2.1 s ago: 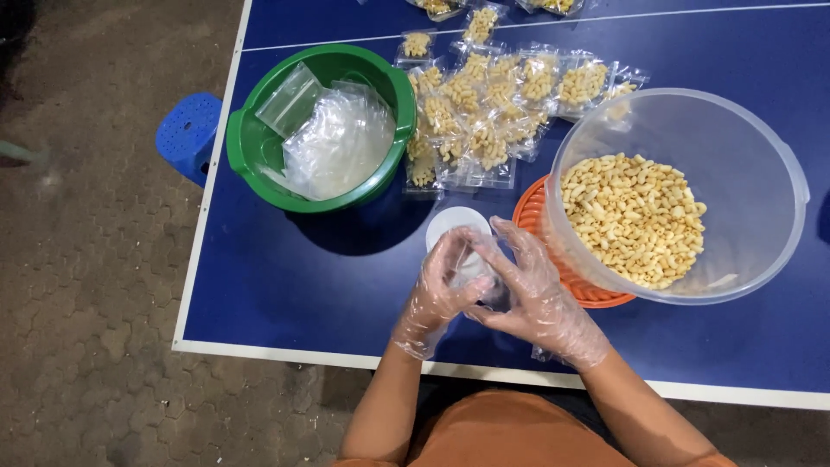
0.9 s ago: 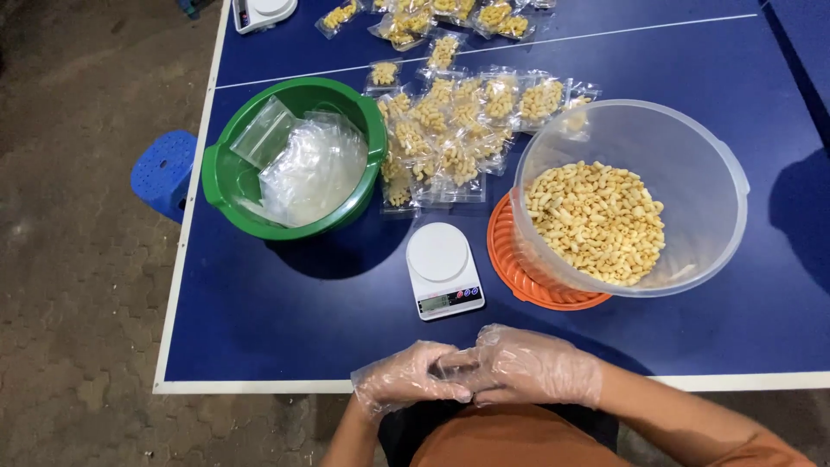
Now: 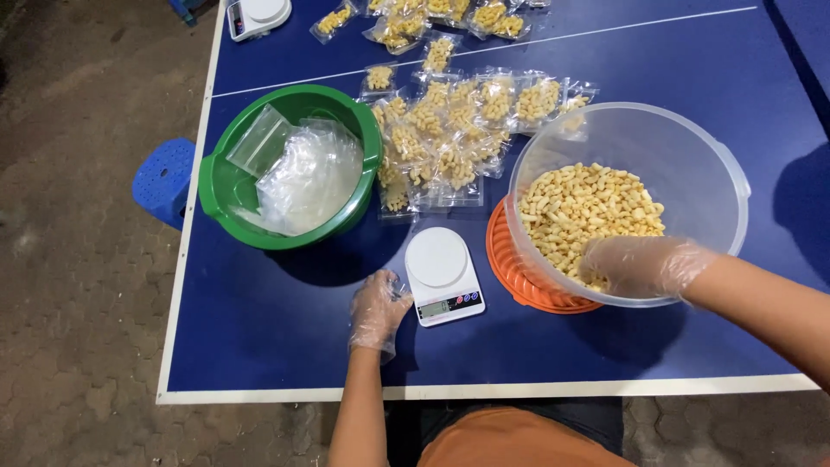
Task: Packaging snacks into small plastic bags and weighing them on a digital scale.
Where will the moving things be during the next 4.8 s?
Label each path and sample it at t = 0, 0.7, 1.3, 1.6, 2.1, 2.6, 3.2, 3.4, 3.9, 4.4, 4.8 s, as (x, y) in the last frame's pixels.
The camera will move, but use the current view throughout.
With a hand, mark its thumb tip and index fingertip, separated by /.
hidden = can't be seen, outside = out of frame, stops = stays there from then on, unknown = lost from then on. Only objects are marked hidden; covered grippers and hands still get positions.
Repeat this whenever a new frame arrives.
small clear plastic bag: (394, 288) (398, 272) (390, 273) (389, 280) (386, 280) (446, 266) (471, 283) (474, 283) (474, 288) (454, 284) (375, 305)
left hand: (407, 296)/(394, 280) (408, 283)/(411, 247) (404, 275)/(377, 243) (398, 272)/(384, 251) (392, 267)/(380, 253) (470, 253)/(431, 225) (507, 273)/(462, 221) (508, 278)/(469, 222) (511, 283)/(477, 231) (476, 280)/(454, 240) (388, 295)/(369, 273)
right hand: (604, 288)/(603, 296) (608, 293)/(603, 287) (612, 280)/(599, 290) (620, 278)/(605, 288) (616, 273)/(600, 278) (531, 240)/(522, 234) (496, 285)/(464, 256) (510, 287)/(454, 255) (517, 252)/(457, 248) (537, 231)/(531, 224) (550, 257)/(543, 244)

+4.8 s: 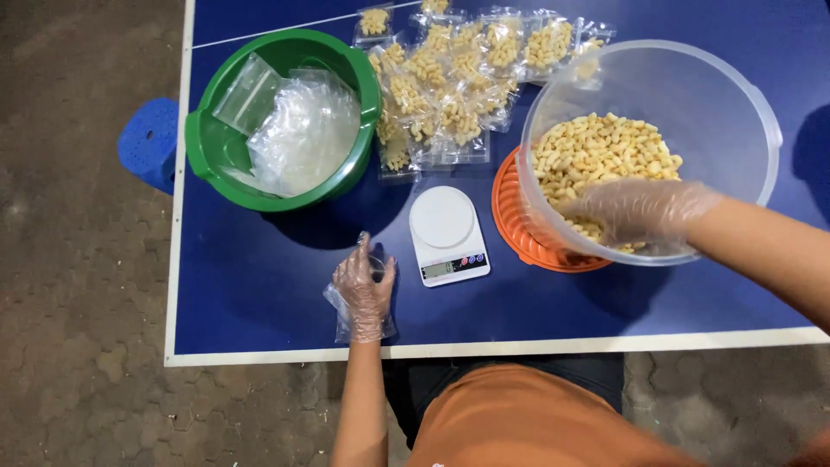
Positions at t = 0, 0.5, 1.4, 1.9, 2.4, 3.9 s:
small clear plastic bag: (376, 269) (376, 259) (376, 250) (494, 288) (501, 316) (369, 256)
left hand: (389, 258)/(369, 235) (390, 257)/(366, 234) (396, 246)/(367, 219) (537, 310)/(503, 213) (526, 333)/(503, 231) (387, 252)/(365, 221)
right hand: (561, 213)/(553, 201) (576, 203)/(576, 178) (595, 169)/(606, 180) (497, 276)/(506, 265) (500, 312)/(502, 303) (615, 243)/(611, 239)

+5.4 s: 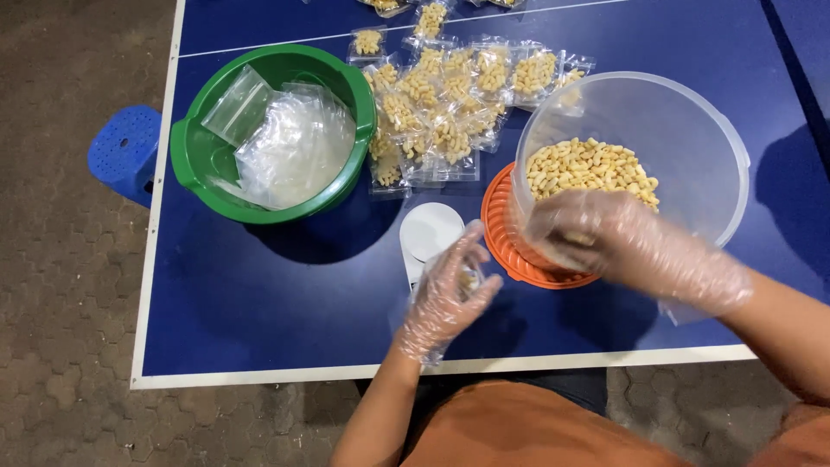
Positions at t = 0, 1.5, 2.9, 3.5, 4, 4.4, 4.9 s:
small clear plastic bag: (467, 279) (384, 257) (424, 253) (481, 270) (387, 246) (387, 252) (423, 236)
left hand: (495, 278)/(480, 226) (398, 245)/(378, 221) (443, 244)/(418, 214) (514, 272)/(480, 199) (405, 241)/(372, 211) (413, 244)/(378, 220) (454, 221)/(418, 185)
right hand: (543, 250)/(529, 239) (588, 247)/(571, 257) (550, 211)/(535, 200) (502, 280)/(485, 264) (598, 195)/(553, 202) (569, 234)/(573, 234) (545, 184)/(535, 164)

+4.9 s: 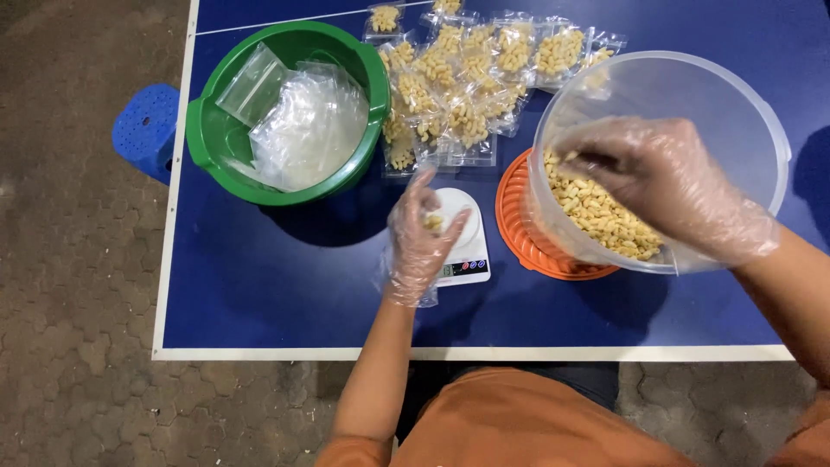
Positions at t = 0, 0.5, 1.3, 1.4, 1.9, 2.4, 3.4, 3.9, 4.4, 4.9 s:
small clear plastic bag: (434, 222) (487, 233) (418, 243) (398, 241) (395, 255) (394, 250) (525, 279) (495, 269) (489, 268) (470, 254)
left hand: (467, 208)/(430, 169) (522, 227)/(491, 163) (444, 229)/(406, 192) (420, 236)/(385, 205) (412, 248)/(383, 222) (410, 241)/(382, 211) (555, 288)/(538, 207) (531, 278)/(506, 192) (527, 279)/(464, 185) (509, 258)/(454, 183)
right hand: (564, 172)/(553, 150) (529, 227)/(489, 237) (578, 191)/(556, 157) (600, 168)/(575, 151) (608, 232)/(585, 229) (584, 207)/(636, 207) (533, 277)/(535, 262) (505, 283)/(509, 274) (507, 276)/(474, 227) (532, 207)/(518, 184)

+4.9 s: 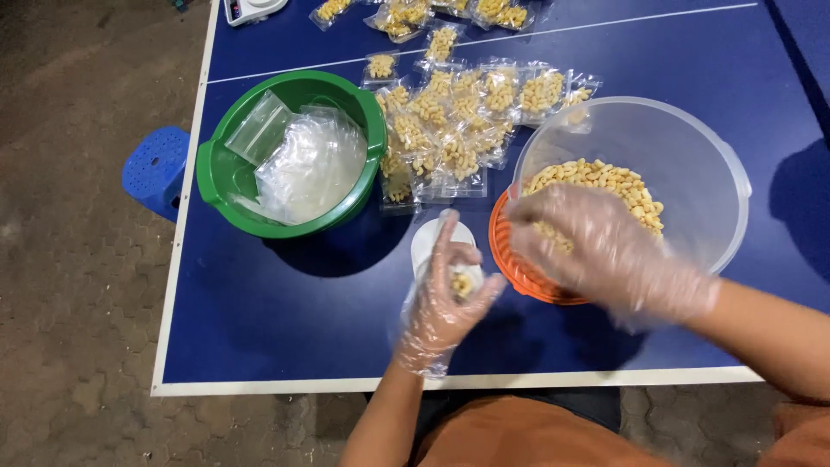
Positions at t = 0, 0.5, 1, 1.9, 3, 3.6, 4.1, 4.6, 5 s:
small clear plastic bag: (463, 282) (385, 284) (397, 274) (448, 260) (467, 279) (453, 320) (438, 296) (441, 248) (446, 245)
left hand: (500, 284)/(445, 216) (402, 274)/(381, 250) (409, 284)/(421, 260) (464, 246)/(436, 211) (503, 295)/(447, 200) (485, 349)/(456, 265) (468, 319)/(423, 257) (454, 277)/(395, 231) (399, 271)/(371, 238)
right hand: (516, 236)/(503, 216) (590, 254)/(550, 212) (576, 206)/(571, 211) (540, 219)/(530, 209) (477, 319)/(466, 291) (452, 350)/(456, 343) (452, 288)/(455, 290) (479, 233)/(477, 231) (504, 239)/(504, 215)

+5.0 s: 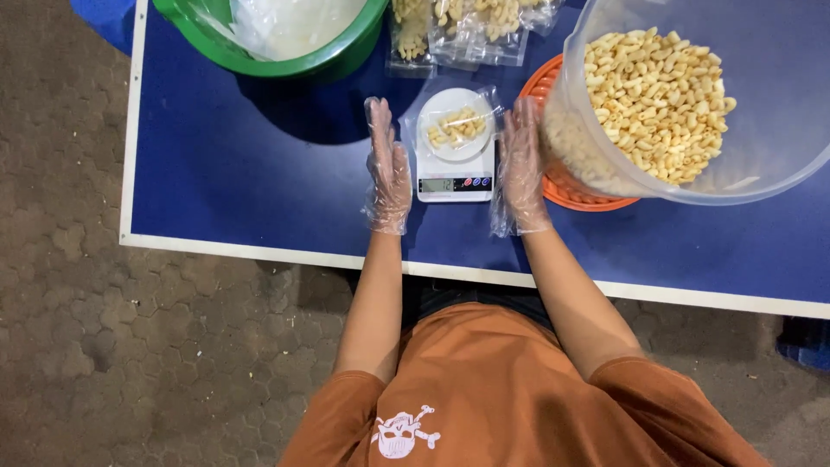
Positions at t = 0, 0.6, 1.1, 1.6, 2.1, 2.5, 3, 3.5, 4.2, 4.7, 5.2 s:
small clear plastic bag: (454, 127) (454, 127) (454, 127) (454, 127) (454, 127) (454, 127) (463, 147) (441, 141) (463, 192) (469, 206) (468, 180)
left hand: (400, 148)/(370, 103) (408, 139)/(400, 108) (426, 137)/(415, 112) (428, 135)/(422, 112) (423, 136)/(414, 111) (427, 132)/(422, 110) (434, 140)/(429, 122) (418, 147)/(413, 134) (491, 220)/(509, 183) (486, 208)/(487, 189) (491, 181)/(496, 161)
right hand: (528, 131)/(533, 102) (515, 138)/(526, 103) (500, 151)/(519, 112) (492, 157)/(517, 117) (487, 160)/(508, 121) (491, 161)/(508, 126) (489, 150)/(500, 137) (456, 123)/(452, 116) (488, 176)/(476, 164) (456, 249)/(466, 218) (475, 198)/(470, 175)

